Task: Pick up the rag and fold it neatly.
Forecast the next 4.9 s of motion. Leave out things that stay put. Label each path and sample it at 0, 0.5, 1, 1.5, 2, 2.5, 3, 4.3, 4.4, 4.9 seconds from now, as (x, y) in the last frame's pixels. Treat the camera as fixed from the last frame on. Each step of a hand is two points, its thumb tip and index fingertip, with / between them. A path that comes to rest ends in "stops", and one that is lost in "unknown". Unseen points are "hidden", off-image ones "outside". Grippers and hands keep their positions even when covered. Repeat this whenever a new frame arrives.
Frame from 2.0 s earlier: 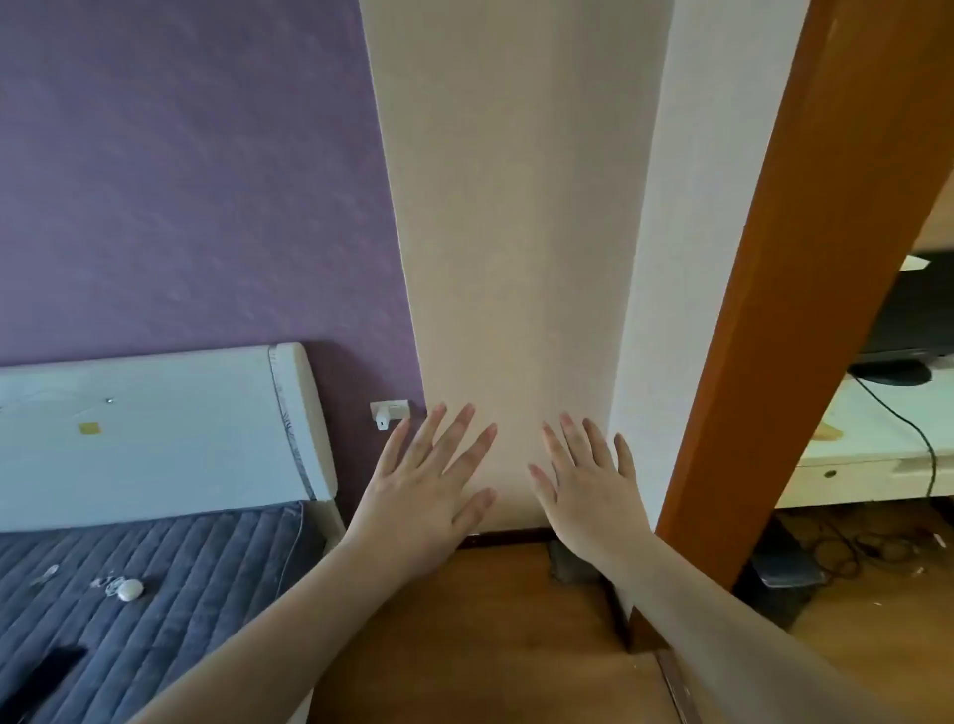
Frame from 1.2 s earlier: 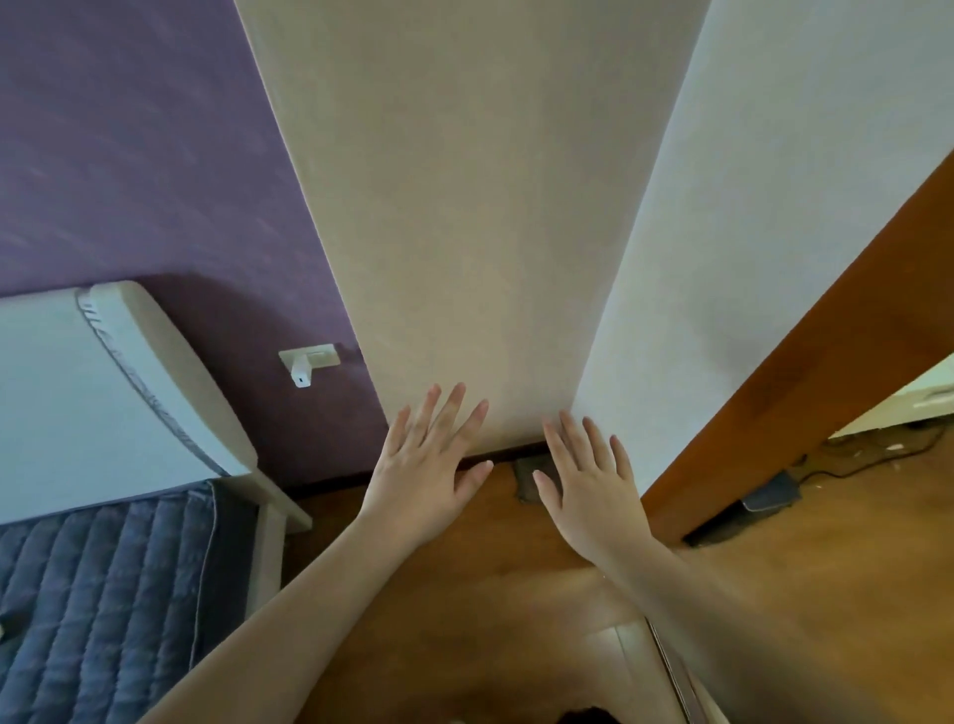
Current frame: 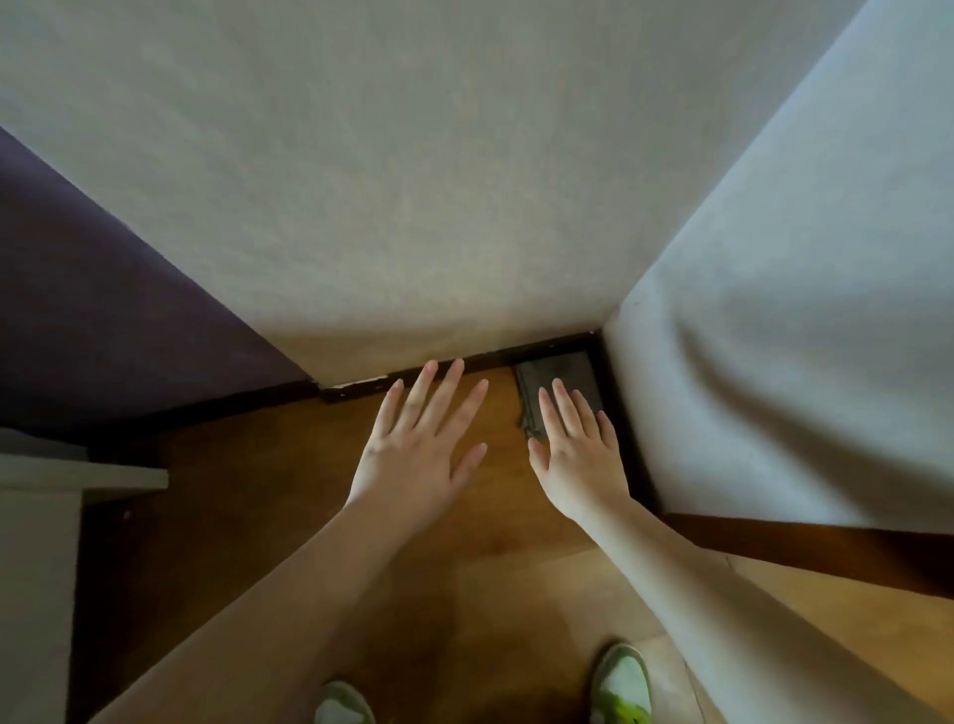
gray rag: (555, 384) (555, 384) (558, 397) (498, 448) (462, 439) (467, 462) (470, 466) (480, 471) stops
left hand: (486, 442)/(478, 379) (485, 454)/(486, 413) (489, 449)/(495, 409) (456, 481)/(452, 418) (432, 432)/(431, 423) (437, 495)/(442, 478) (440, 462)/(436, 453) (468, 464)/(468, 446) (467, 450)/(461, 433) (465, 446)/(455, 447)
right hand: (528, 437)/(543, 385) (525, 436)/(535, 407) (534, 423)/(527, 413) (493, 440)/(485, 429) (487, 414)/(476, 417) (505, 481)/(496, 471) (495, 456)/(495, 448) (482, 470)/(481, 451) (480, 466)/(480, 451) (477, 466)/(474, 461)

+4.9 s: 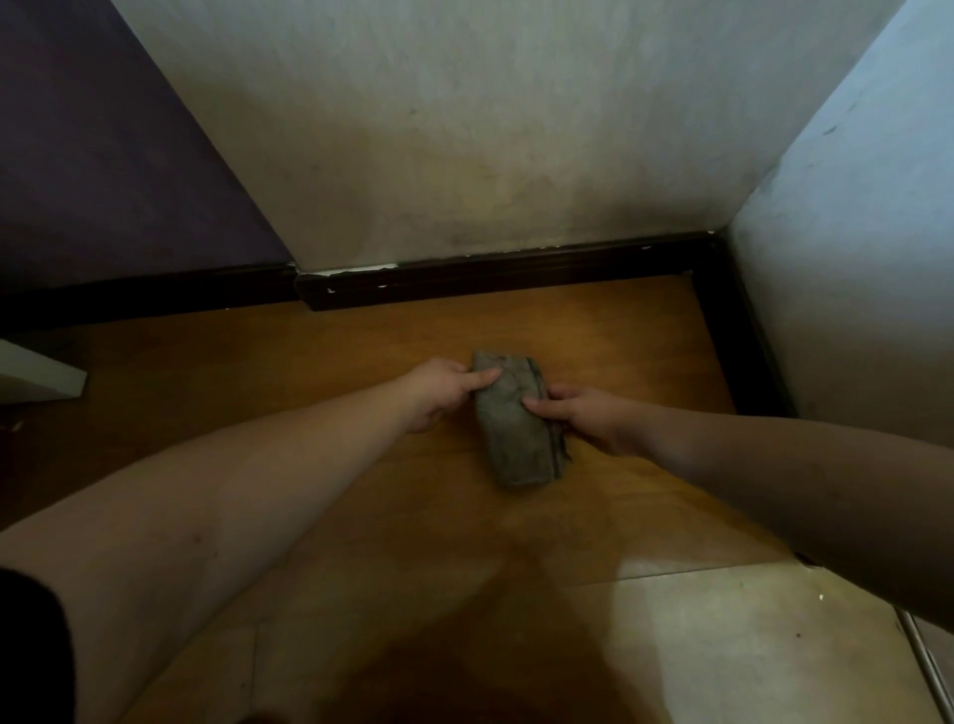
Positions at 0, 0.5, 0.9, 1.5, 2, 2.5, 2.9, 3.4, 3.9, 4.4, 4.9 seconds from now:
gray rag: (517, 419) (516, 359) (523, 320) (517, 296) (515, 290) (522, 285) (522, 279) (525, 304) (521, 332) (531, 334) (530, 315)
left hand: (503, 372)/(487, 382) (491, 310)/(495, 313) (506, 308)/(507, 283) (477, 277)/(493, 274) (502, 300)/(503, 253) (499, 262)/(513, 249) (506, 316)/(512, 248) (507, 342)/(508, 257) (499, 354)/(505, 304) (511, 351)/(509, 326) (507, 342)/(513, 313)
right hand: (520, 403)/(514, 401) (517, 342)/(519, 330) (538, 305)/(535, 290) (551, 274)/(523, 278) (558, 255)/(528, 251) (525, 302)/(534, 265) (525, 308)/(541, 229) (522, 346)/(532, 277) (523, 362)/(528, 323) (530, 367)/(524, 303) (527, 332)/(527, 312)

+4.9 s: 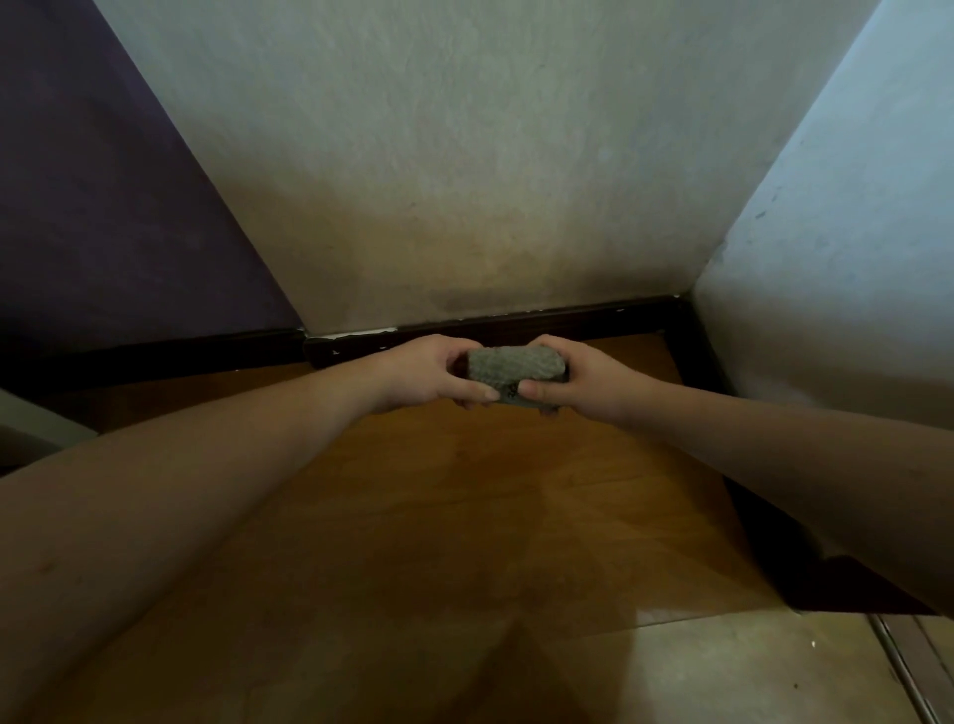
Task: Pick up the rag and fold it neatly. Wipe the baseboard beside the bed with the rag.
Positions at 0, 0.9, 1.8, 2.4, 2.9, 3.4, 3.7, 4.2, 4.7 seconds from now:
gray rag: (516, 370) (526, 335) (483, 360) (475, 366) (381, 376) (263, 395) (232, 427) (204, 418) (138, 396)
left hand: (496, 395)/(502, 369) (484, 321)/(496, 321) (497, 386)/(493, 330) (479, 377)/(481, 354) (392, 389)/(386, 364) (281, 401)/(253, 389) (252, 428)/(223, 424) (222, 418)/(181, 409) (157, 395)/(113, 398)
right hand: (513, 385)/(513, 368) (513, 354)/(544, 312) (504, 368)/(507, 325) (505, 371)/(506, 355) (410, 382)/(407, 362) (389, 432)/(379, 394) (337, 452)/(322, 416) (336, 452)/(318, 423) (338, 453)/(317, 422)

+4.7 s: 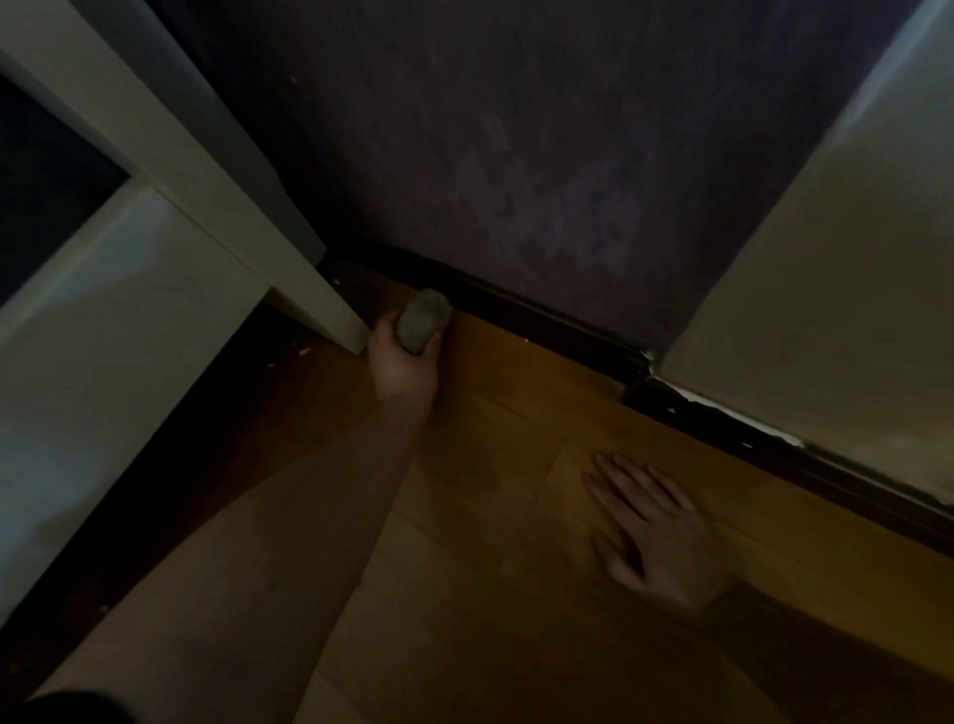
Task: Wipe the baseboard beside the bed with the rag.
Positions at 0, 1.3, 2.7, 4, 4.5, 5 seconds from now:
gray rag: (422, 321) (593, 390) (507, 324) (585, 454) (634, 451) (637, 424)
left hand: (439, 332)/(400, 310) (597, 414)/(583, 374) (514, 351)/(497, 301) (613, 487)/(575, 431) (662, 482)/(617, 436) (665, 440)/(621, 418)
right hand: (597, 535)/(588, 472) (597, 535)/(587, 474) (596, 535)/(586, 475) (698, 641)/(688, 537) outside/(883, 710) outside/(884, 708)

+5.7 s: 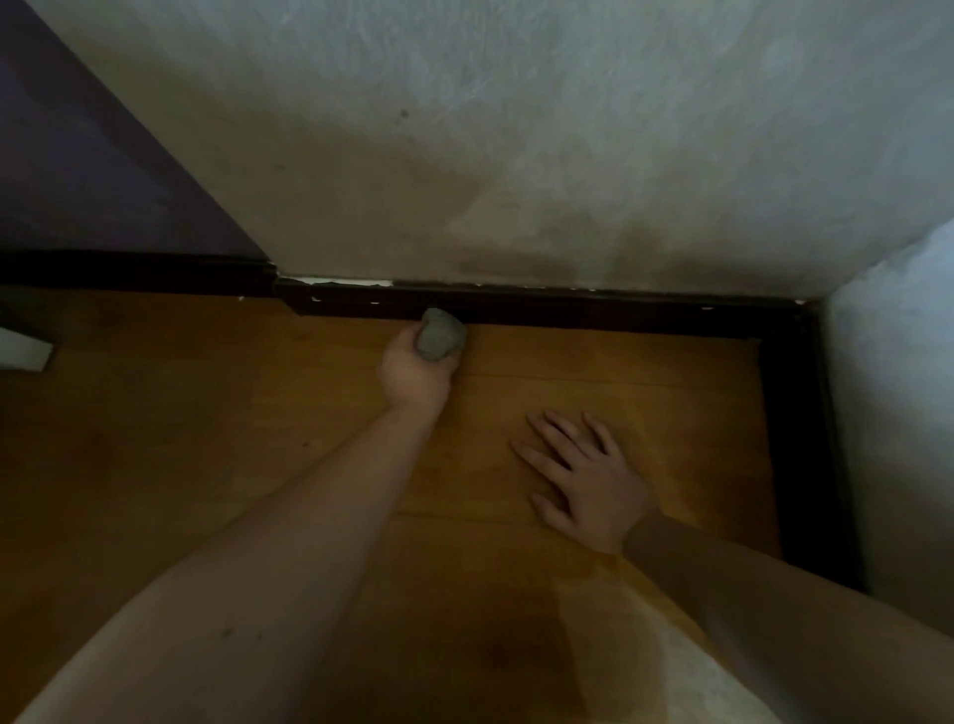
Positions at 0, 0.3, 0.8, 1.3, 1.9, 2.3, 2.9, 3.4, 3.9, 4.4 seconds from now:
gray rag: (438, 334) (492, 350) (298, 316) (426, 321) (342, 303) (320, 292) (527, 307) (500, 332) (525, 340) (532, 337)
left hand: (460, 352)/(432, 332) (511, 370)/(485, 340) (324, 324)/(288, 306) (455, 328)/(416, 302) (371, 318)/(333, 285) (345, 306)/(309, 284) (546, 326)/(519, 294) (522, 354)/(495, 315) (544, 352)/(512, 322) (551, 345)/(513, 322)
right hand: (532, 491)/(518, 437) (533, 492)/(519, 438) (532, 490)/(518, 436) (532, 492)/(518, 438) (537, 490)/(520, 439) (537, 490)/(518, 439) (536, 491)/(518, 440) (579, 488)/(587, 425) (617, 517)/(627, 462) (616, 517)/(626, 465)

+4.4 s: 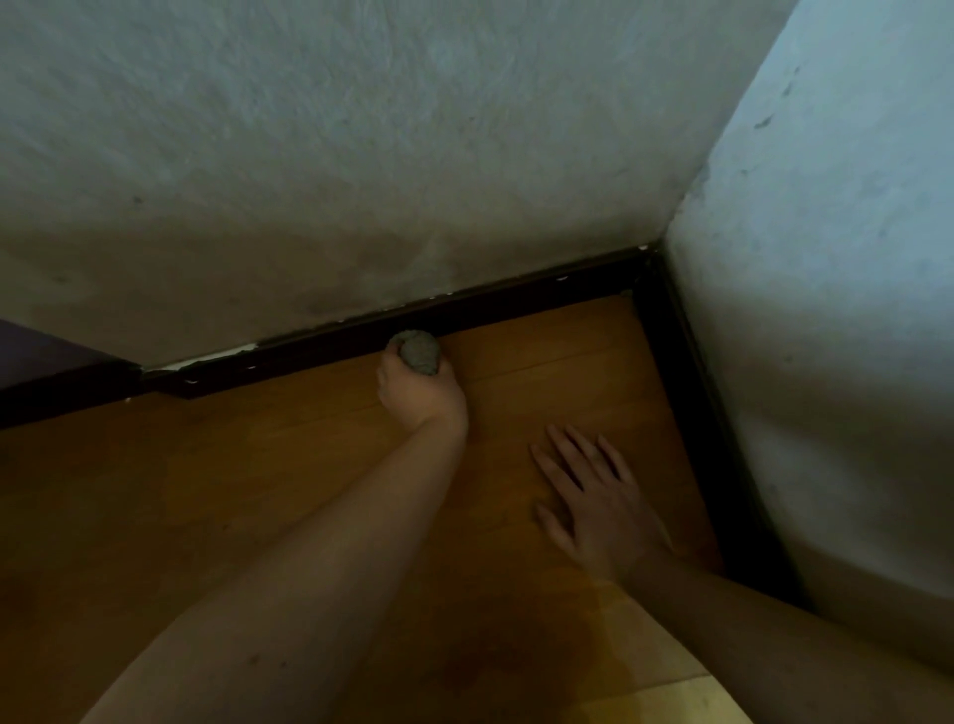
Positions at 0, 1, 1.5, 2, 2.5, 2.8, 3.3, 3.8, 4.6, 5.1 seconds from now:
gray rag: (417, 352) (429, 344) (417, 346) (540, 312) (369, 338) (325, 345) (455, 339) (588, 336) (574, 314) (424, 352)
left hand: (437, 355)/(396, 343) (437, 360)/(417, 325) (429, 362)/(401, 332) (549, 330)/(524, 298) (383, 346)/(351, 331) (342, 349)/(305, 345) (472, 353)/(440, 328) (601, 351)/(575, 322) (575, 328)/(552, 310) (431, 360)/(405, 350)
right hand: (539, 502)/(539, 448) (540, 502)/(540, 447) (541, 502)/(539, 446) (540, 503)/(538, 449) (540, 500)/(537, 446) (541, 501)/(541, 448) (546, 494)/(544, 438) (603, 541)/(610, 479) (602, 544)/(608, 483) (608, 536)/(614, 481)

